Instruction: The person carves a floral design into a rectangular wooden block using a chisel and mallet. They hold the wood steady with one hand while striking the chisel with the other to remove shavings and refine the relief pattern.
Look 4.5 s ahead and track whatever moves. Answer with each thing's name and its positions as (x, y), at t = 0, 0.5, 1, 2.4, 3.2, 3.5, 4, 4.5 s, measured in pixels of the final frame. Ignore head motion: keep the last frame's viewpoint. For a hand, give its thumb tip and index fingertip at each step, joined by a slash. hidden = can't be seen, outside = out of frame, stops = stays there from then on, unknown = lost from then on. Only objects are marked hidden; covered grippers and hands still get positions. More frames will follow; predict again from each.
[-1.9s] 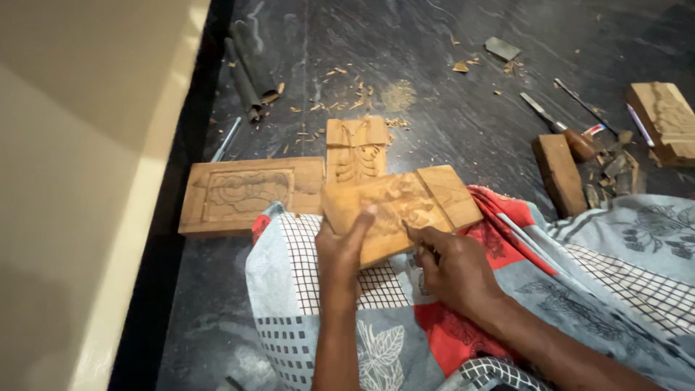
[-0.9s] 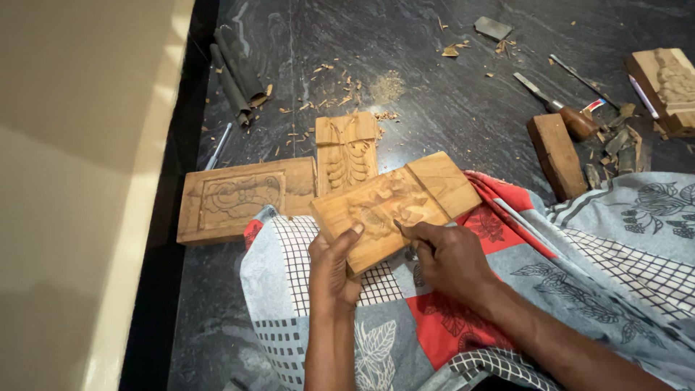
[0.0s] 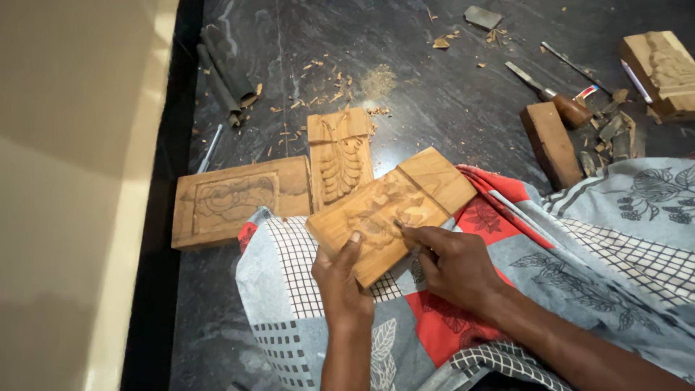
right hand: (421, 249)/(407, 229) (429, 257)/(413, 237) (425, 254)/(410, 242) (429, 253)/(411, 239) (435, 253)/(411, 237) (429, 245)/(410, 235) (420, 240)/(406, 232) (417, 232)/(405, 224)

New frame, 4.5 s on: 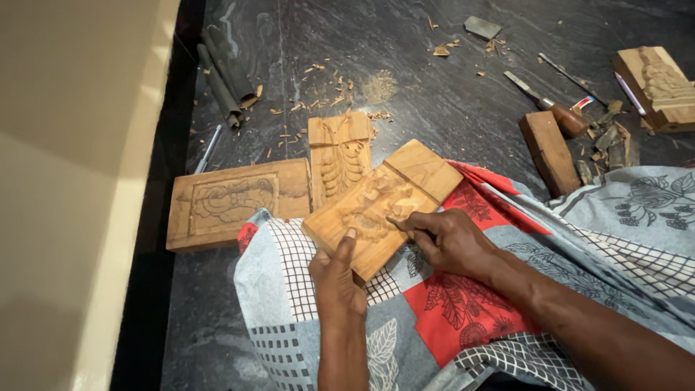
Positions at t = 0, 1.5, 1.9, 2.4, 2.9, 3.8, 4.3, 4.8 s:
small chisel with slim wooden handle: (404, 226) (401, 224) (407, 223) (416, 227) (404, 229) (403, 224) (413, 233) (446, 209)
right hand: (413, 233)/(401, 225) (417, 234)/(399, 227) (418, 229)/(406, 223) (424, 234)/(411, 220) (417, 239)/(404, 229) (412, 239)/(398, 223) (414, 238)/(400, 228) (453, 216)/(436, 204)

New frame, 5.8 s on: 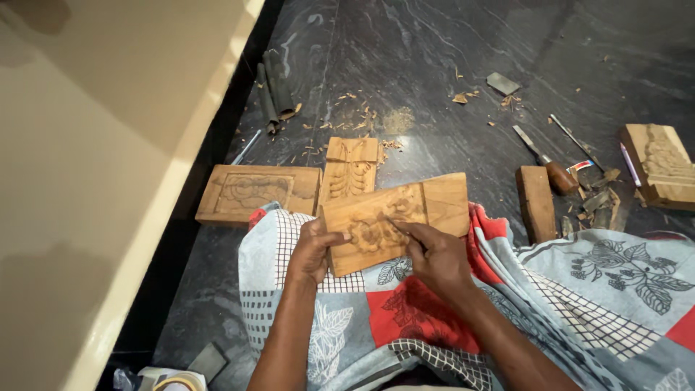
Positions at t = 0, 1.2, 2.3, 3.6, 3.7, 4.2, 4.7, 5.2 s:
small chisel with slim wooden handle: (404, 230) (454, 223) (455, 201) (439, 210) (436, 207) (424, 224) (438, 214) (428, 218)
left hand: (346, 238)/(349, 216) (348, 235)/(351, 223) (354, 227)/(355, 226) (387, 253)/(379, 224) (387, 252)/(379, 223) (385, 249)/(380, 225) (387, 249)/(381, 225) (385, 244)/(382, 222)
right hand: (411, 240)/(401, 223) (457, 223)/(445, 207) (435, 199)/(431, 201) (414, 210)/(418, 213) (408, 208)/(413, 206) (401, 226)/(405, 227) (411, 211)/(414, 213) (399, 217)/(401, 217)

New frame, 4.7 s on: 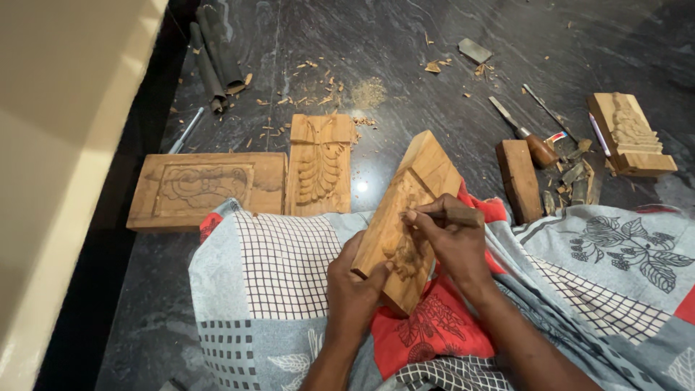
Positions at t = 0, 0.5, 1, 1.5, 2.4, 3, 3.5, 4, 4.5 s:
small chisel with slim wooden handle: (445, 216) (437, 223) (438, 214) (432, 228) (423, 237) (426, 229) (437, 218) (428, 240) (446, 234)
left hand: (390, 263)/(378, 232) (388, 258)/(381, 229) (389, 259)/(380, 229) (383, 258)/(381, 228) (378, 258)/(378, 228) (377, 257)/(372, 228) (375, 257)/(371, 229) (377, 260)/(374, 229) (387, 258)/(377, 222)
right hand: (413, 213)/(416, 215) (403, 223)/(404, 222) (407, 214)/(409, 212) (402, 232)/(404, 230) (397, 239)/(404, 235) (400, 234)/(402, 226) (408, 226)/(406, 221) (402, 231)/(406, 236) (410, 232)/(411, 228)

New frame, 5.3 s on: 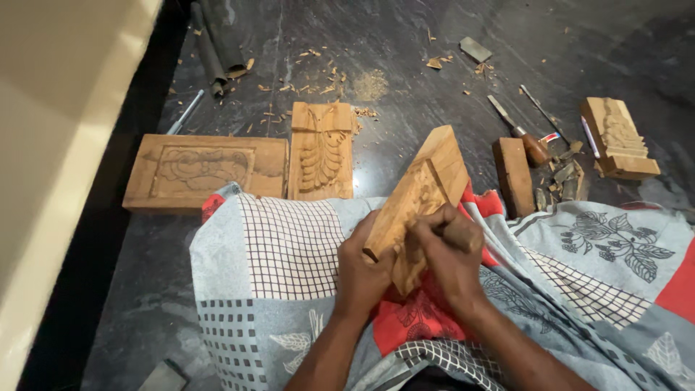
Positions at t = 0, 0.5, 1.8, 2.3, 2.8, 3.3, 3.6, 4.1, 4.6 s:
wooden block with floral relief: (417, 210) (415, 211) (414, 207) (416, 207) (395, 189) (389, 169) (393, 168) (398, 172) (397, 172)
small chisel with slim wooden handle: (447, 232) (454, 230) (451, 227) (437, 225) (472, 164) (486, 173) (478, 174) (432, 167) (408, 148)
left hand: (391, 246)/(384, 209) (394, 248)/(385, 209) (396, 246)/(381, 204) (396, 243)/(383, 205) (349, 187)/(342, 162) (336, 155)/(333, 138) (337, 155)/(338, 140) (355, 133)/(337, 146) (356, 133)/(336, 145)
right hand: (414, 221)/(420, 231) (419, 221)/(420, 222) (416, 219)/(416, 219) (405, 221)/(406, 226) (443, 158)/(443, 158) (466, 165)/(458, 163) (461, 169)/(456, 163) (417, 166)/(414, 163) (391, 150)/(389, 148)

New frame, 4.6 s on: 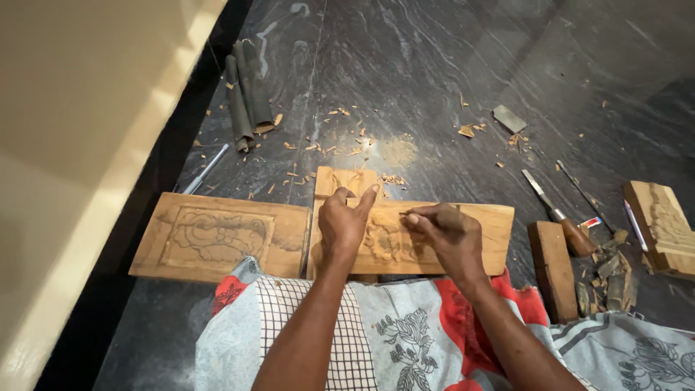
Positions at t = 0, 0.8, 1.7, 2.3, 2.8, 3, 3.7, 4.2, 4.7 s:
small chisel with slim wooden handle: (435, 217) (419, 251) (426, 229) (425, 229) (427, 232) (416, 246) (425, 227) (414, 220) (428, 195)
left hand: (375, 190)/(350, 198) (375, 190)/(350, 195) (374, 190)/(349, 197) (375, 189)/(351, 196) (374, 188)/(346, 194) (373, 188)/(346, 195) (371, 188)/(348, 198) (371, 187)/(347, 195) (359, 185)/(354, 198)
right hand: (416, 218)/(413, 215) (409, 234)/(412, 239) (405, 227)/(406, 217) (406, 225)/(414, 233) (407, 224)/(409, 219) (410, 234)/(403, 223) (402, 224)/(403, 224) (395, 215)/(394, 218) (401, 198)/(401, 194)

